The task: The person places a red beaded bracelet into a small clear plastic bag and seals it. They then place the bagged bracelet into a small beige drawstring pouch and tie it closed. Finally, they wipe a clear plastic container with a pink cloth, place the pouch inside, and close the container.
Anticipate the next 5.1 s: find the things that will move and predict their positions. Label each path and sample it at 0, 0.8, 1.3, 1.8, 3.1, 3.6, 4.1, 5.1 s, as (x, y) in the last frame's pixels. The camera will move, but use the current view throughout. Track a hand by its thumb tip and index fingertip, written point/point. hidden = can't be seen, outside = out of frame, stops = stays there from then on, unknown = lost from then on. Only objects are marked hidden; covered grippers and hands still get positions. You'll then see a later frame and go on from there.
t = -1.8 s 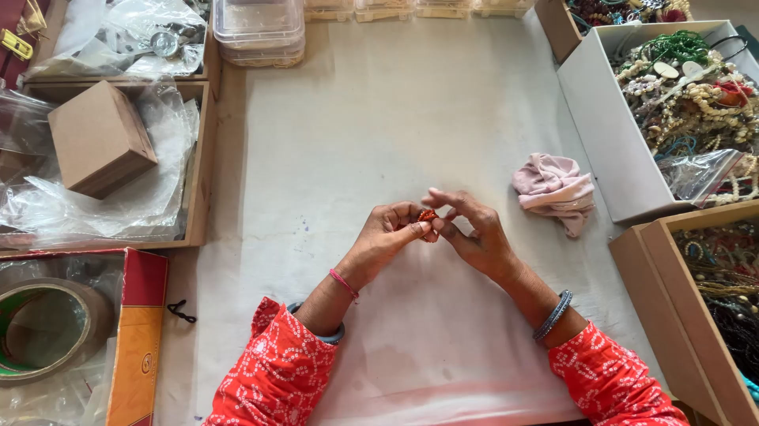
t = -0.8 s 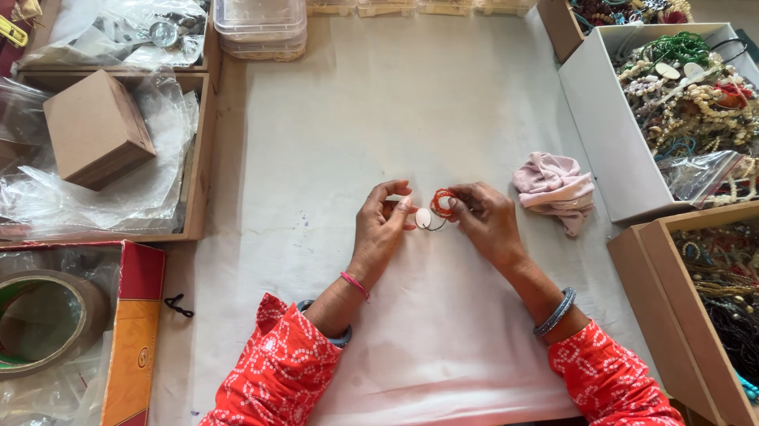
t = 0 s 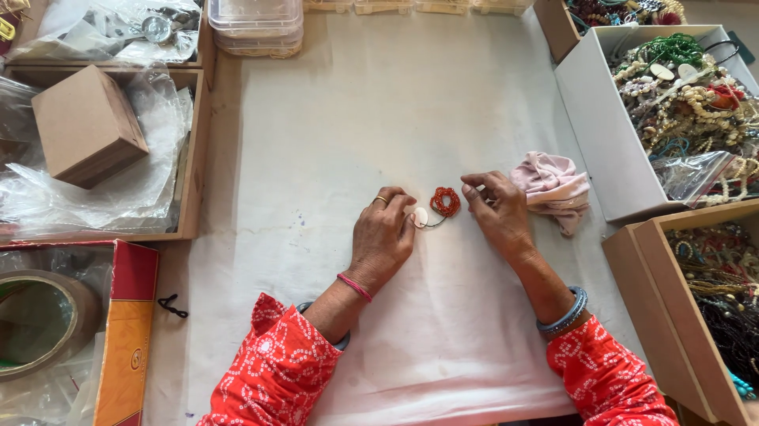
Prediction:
small clear zip bag: hidden hidden hidden hidden (374, 229) (427, 196) (435, 208) (424, 207)
left hand: (412, 217)/(411, 206) (401, 207)/(400, 190) (376, 233)/(373, 212) outside (355, 209)/(354, 208) (440, 222)/(409, 164) (449, 229)/(432, 174) (432, 211)/(417, 215)
right hand: (465, 187)/(463, 180) (416, 231)/(427, 182) (414, 204)/(427, 169) (409, 206)/(418, 184) (434, 224)/(424, 204) (445, 210)/(443, 207) (438, 225)/(436, 216) (435, 225)/(440, 223)

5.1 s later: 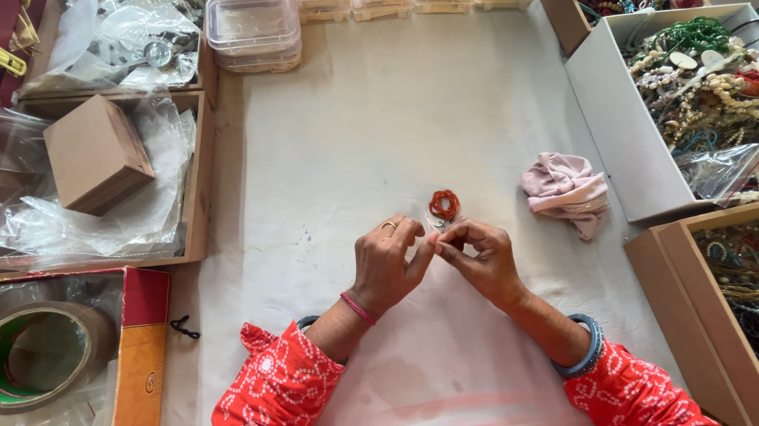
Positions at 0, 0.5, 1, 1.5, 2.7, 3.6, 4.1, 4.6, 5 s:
small clear zip bag: (425, 227) (425, 229) (429, 234) (430, 241) (426, 243) (406, 229) stops
left hand: (433, 233)/(417, 237) (420, 231)/(417, 216) (451, 255)/(424, 193) (428, 250)/(429, 202) (439, 246)/(425, 215) (429, 232)/(400, 199) stops
right hand: (438, 245)/(443, 242) (450, 234)/(440, 232) (453, 239)/(439, 231) (413, 270)/(420, 247) (413, 276)/(422, 242) (435, 233)/(443, 210) (449, 221)/(449, 209) (443, 217)/(459, 195) (445, 216)/(456, 197)

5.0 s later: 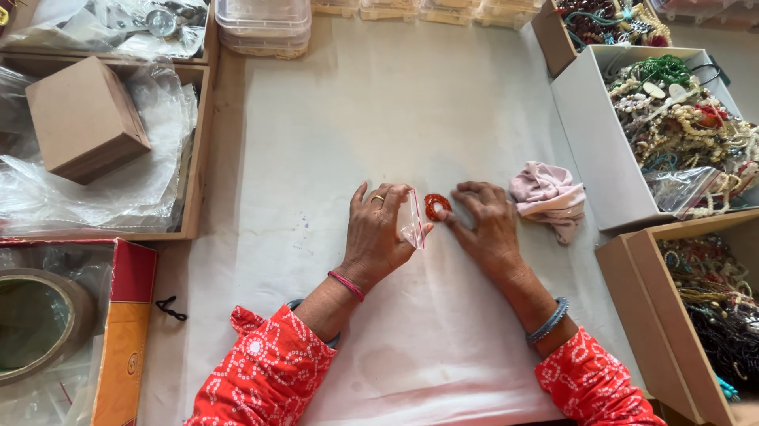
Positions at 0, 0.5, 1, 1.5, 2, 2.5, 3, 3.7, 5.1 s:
red beaded bracelet with white tag: (436, 207) (435, 209) (435, 208) (437, 212) (453, 209) (446, 226) (445, 233) (444, 237) (420, 234)
small clear zip bag: (410, 221) (411, 220) (410, 218) (411, 221) (420, 224) (422, 226) (424, 231) stops
left hand: (432, 226)/(409, 191) (432, 225)/(409, 190) (431, 224)/(407, 191) (432, 226)/(411, 190) (438, 235)/(421, 192) (436, 233)/(421, 193) (434, 236)/(425, 196) (452, 265)/(431, 201) (438, 264)/(435, 189)
right hand: (444, 210)/(456, 192) (436, 218)/(443, 201) (436, 217)/(443, 201) (440, 219)/(441, 204) (463, 213)/(460, 198) (454, 228)/(450, 216) (450, 235)/(446, 226) (452, 233)/(448, 225) (446, 230)/(438, 213)

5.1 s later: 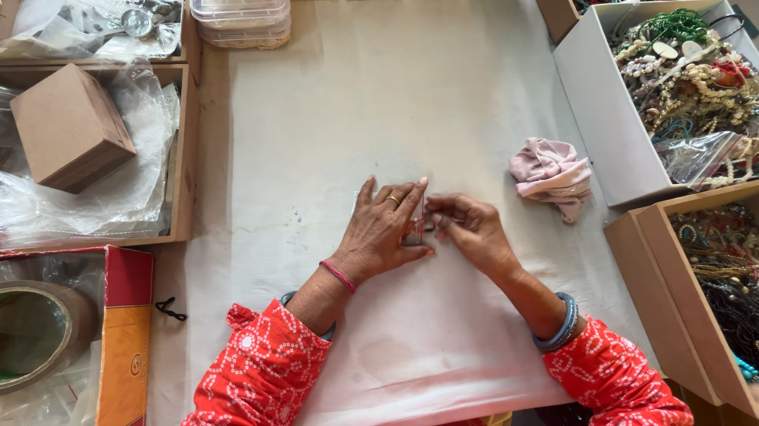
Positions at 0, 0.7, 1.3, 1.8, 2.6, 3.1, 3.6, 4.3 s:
red beaded bracelet with white tag: (412, 225) (409, 222) hidden hidden (443, 219) (431, 225) (428, 215) (433, 234)
small clear zip bag: (414, 224) (411, 224) (411, 221) (409, 218) (444, 203) (433, 201) (422, 194) (433, 207)
left hand: (431, 255)/(422, 178) (430, 259)/(420, 181) (430, 254)/(416, 175) (427, 245)/(420, 170) (419, 211)/(412, 165) (414, 202)/(428, 207) (406, 197)/(418, 198) (413, 203)/(427, 208)
right hand: (437, 220)/(429, 202) (423, 223)/(422, 213) (438, 214)/(437, 181) (430, 228)/(419, 191) (475, 197)/(469, 193) (468, 194)/(463, 181) (446, 214)/(446, 197) (452, 208)/(446, 192)

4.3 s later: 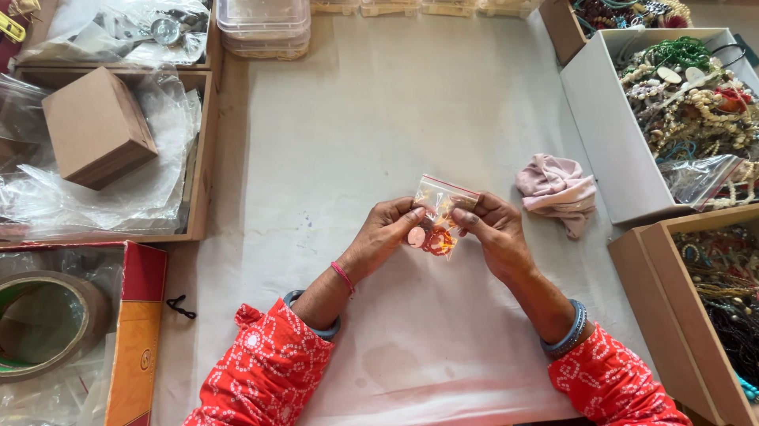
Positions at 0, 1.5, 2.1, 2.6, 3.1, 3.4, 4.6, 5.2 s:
red beaded bracelet with white tag: (439, 240) (430, 243) (420, 206) (435, 202) (432, 197) stops
small clear zip bag: (440, 214) (432, 225) (434, 188) (445, 184) stops
left hand: (421, 208)/(434, 213) (419, 203)/(424, 208) (395, 193)/(393, 175) (425, 232)/(428, 200) (430, 237)/(431, 203) (413, 231)/(405, 198) unknown
right hand: (459, 214)/(454, 199) (453, 215)/(451, 215) (471, 196)/(472, 195) (478, 190)/(482, 187) (459, 208)/(457, 185) (442, 213)/(448, 186) (464, 204)/(477, 170) (466, 205)/(478, 171)

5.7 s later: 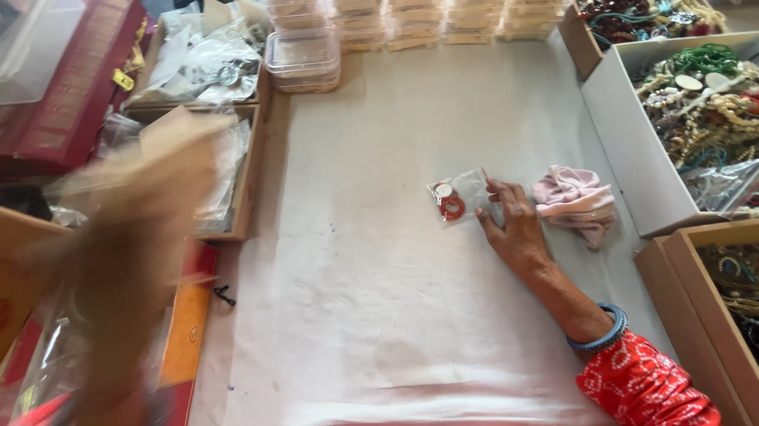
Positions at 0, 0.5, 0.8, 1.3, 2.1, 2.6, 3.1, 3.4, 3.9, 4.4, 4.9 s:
red beaded bracelet with white tag: (451, 207) (451, 207) (451, 207) (451, 207) (451, 207) (451, 207) (451, 207) (451, 207) (451, 207) (484, 199) hidden
small clear zip bag: (460, 198) (460, 198) (460, 198) (460, 198) (460, 198) (460, 198) (460, 198) (460, 198) (460, 198) (492, 184) (497, 190)
beige drawstring pouch: (184, 160) (379, 227) (386, 230) (362, 202) (393, 224) (401, 218) (417, 216) (430, 223) stops
left hand: (201, 199)/(206, 174) (348, 242)/(348, 217) (352, 229)/(337, 220) (368, 182)/(366, 182) (420, 220)/(416, 205) (407, 217)/(402, 218) (443, 242)/(431, 195) (452, 259)/(435, 182) (442, 242)/(414, 174) stops
right hand: (479, 211)/(487, 178) (476, 209)/(483, 178) (477, 208)/(483, 177) (467, 211)/(479, 185) (442, 243)/(429, 223) (444, 236)/(440, 223) (441, 245)/(438, 234) (439, 251)/(440, 243) (489, 197)/(509, 183) (515, 181)/(527, 162) (512, 181)/(515, 174)

